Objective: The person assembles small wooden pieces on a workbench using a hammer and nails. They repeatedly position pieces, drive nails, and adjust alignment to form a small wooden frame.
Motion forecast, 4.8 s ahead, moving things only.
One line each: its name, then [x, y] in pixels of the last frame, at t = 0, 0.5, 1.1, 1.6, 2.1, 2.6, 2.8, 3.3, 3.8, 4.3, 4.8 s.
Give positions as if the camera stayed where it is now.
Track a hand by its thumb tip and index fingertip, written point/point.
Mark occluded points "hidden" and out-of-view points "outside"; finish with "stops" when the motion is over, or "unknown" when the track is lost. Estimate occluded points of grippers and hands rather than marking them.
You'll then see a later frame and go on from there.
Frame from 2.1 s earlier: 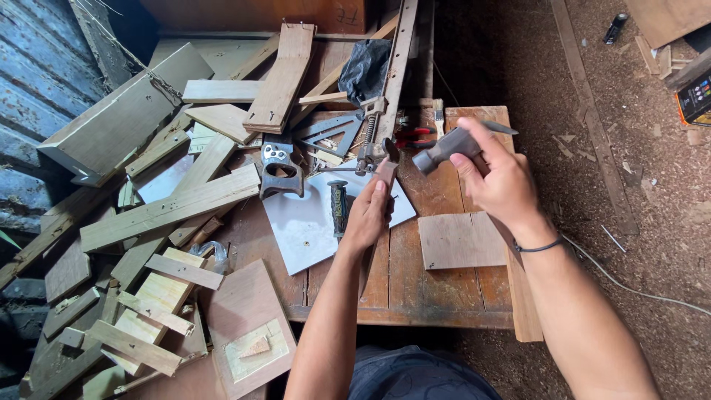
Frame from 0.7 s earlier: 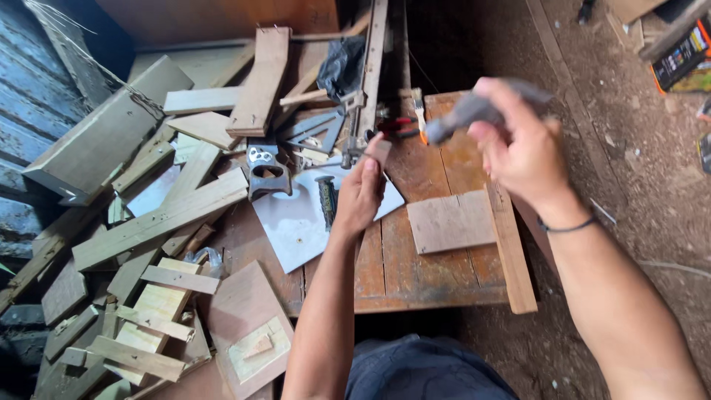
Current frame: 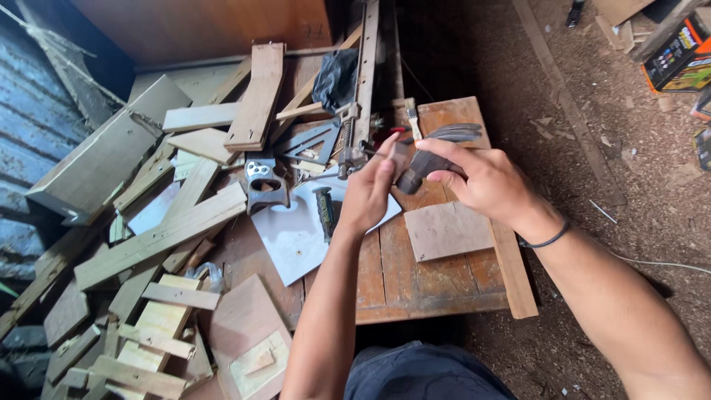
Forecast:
claw hammer with long wooden handle: [467, 187] [481, 173] [479, 186] [495, 171] [519, 163] [547, 152] [516, 170] [519, 236] [480, 270] [448, 247] [497, 259]
narrow reddish wood strip with nail: [380, 189] [381, 175] [389, 180] [387, 170] [388, 176] [389, 179] [394, 182] [377, 221] [373, 248] [386, 244] [397, 282]
left hand: [387, 161]/[392, 137] [390, 154]/[401, 143] [396, 159]/[403, 133] [389, 144]/[402, 124] [388, 148]/[402, 128] [392, 140]/[405, 117] [392, 139]/[408, 118] [341, 159]/[376, 166] [338, 181]/[368, 185] [376, 186]/[390, 206] [384, 212]/[391, 239]
right hand: [439, 157]/[434, 122] [447, 150]/[448, 114] [451, 158]/[448, 124] [463, 142]/[473, 106] [466, 143]/[473, 105] [479, 132]/[490, 93] [470, 143]/[474, 99] [474, 195]/[490, 140] [442, 230]/[426, 190] [398, 210]/[406, 221] [429, 240]/[431, 237]

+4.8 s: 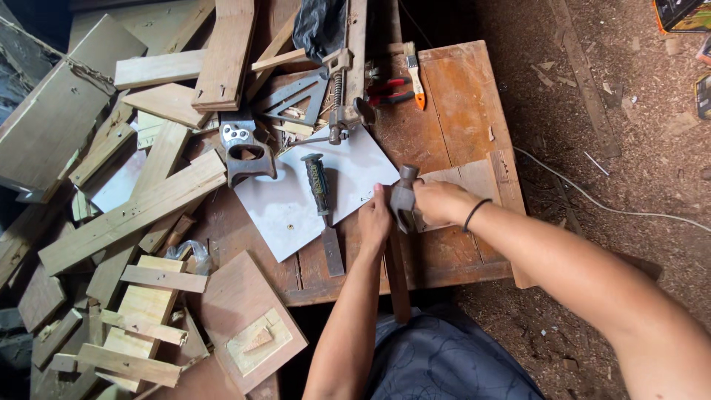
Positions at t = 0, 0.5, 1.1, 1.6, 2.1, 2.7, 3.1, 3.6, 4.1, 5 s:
claw hammer with long wooden handle: [500, 231] [509, 214] [451, 235] [405, 224] [389, 287] [395, 260] [401, 213] [408, 173] [407, 160] [323, 157]
narrow reddish wood strip with nail: [394, 256] [396, 259] [395, 269] [392, 269] [398, 289] [390, 282] [394, 260] [400, 243] [403, 241] [392, 248]
left hand: [379, 184]/[387, 211] [379, 195]/[382, 212] [516, 251]/[504, 224] [437, 220]/[416, 228] [431, 315]/[405, 314] [428, 272]/[406, 265] [424, 230]/[401, 220] [431, 170]/[413, 163] [434, 152]/[417, 151] [310, 114]/[312, 132]
right hand: [428, 212]/[430, 209] [410, 205]/[412, 197] [410, 252]/[407, 228] [385, 220]/[385, 203] [363, 261]/[377, 250] [381, 248]/[383, 238] [395, 220]/[387, 212] [383, 184]/[386, 173] [373, 175]/[379, 152] [390, 259]/[401, 244]

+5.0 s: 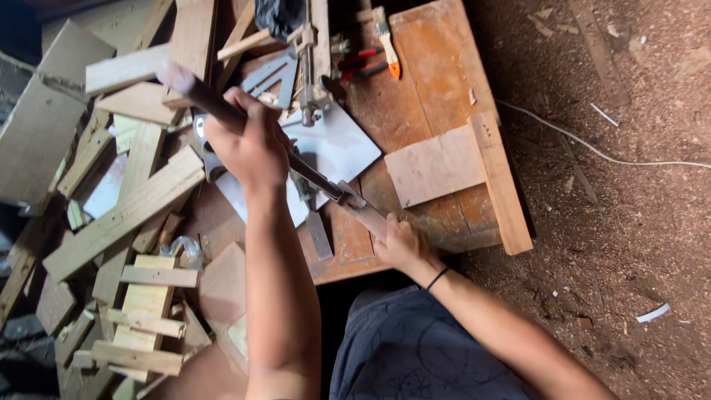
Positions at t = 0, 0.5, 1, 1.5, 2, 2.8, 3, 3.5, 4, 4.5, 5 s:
claw hammer with long wooden handle: [283, 153] [256, 177] [271, 161] [274, 224] [287, 279] [334, 289] [335, 289] [337, 289] [350, 287] [356, 281] [356, 291]
narrow reddish wood strip with nail: [383, 231] [406, 243] [417, 239] [414, 220] [435, 202] [429, 183] [430, 180] [421, 176] [444, 220] [425, 236] [407, 225]
left hand: [263, 109]/[267, 128] [201, 130]/[206, 147] [299, 136]/[258, 106] [328, 232]/[328, 227] [360, 247]/[351, 257] [367, 259]/[362, 263] [368, 258]/[362, 262] [368, 257]/[363, 262] [373, 259]/[360, 253] [378, 252]/[367, 244] [381, 263]/[379, 257]
right hand: [382, 242]/[393, 226] [404, 253]/[407, 239] [396, 246]/[412, 228] [395, 223]/[394, 214] [390, 207]/[393, 210] [386, 204]/[391, 204] [384, 202]/[388, 200] [377, 201]/[384, 199] [407, 219]/[408, 213] [412, 244]/[409, 232] [398, 229]/[399, 220]

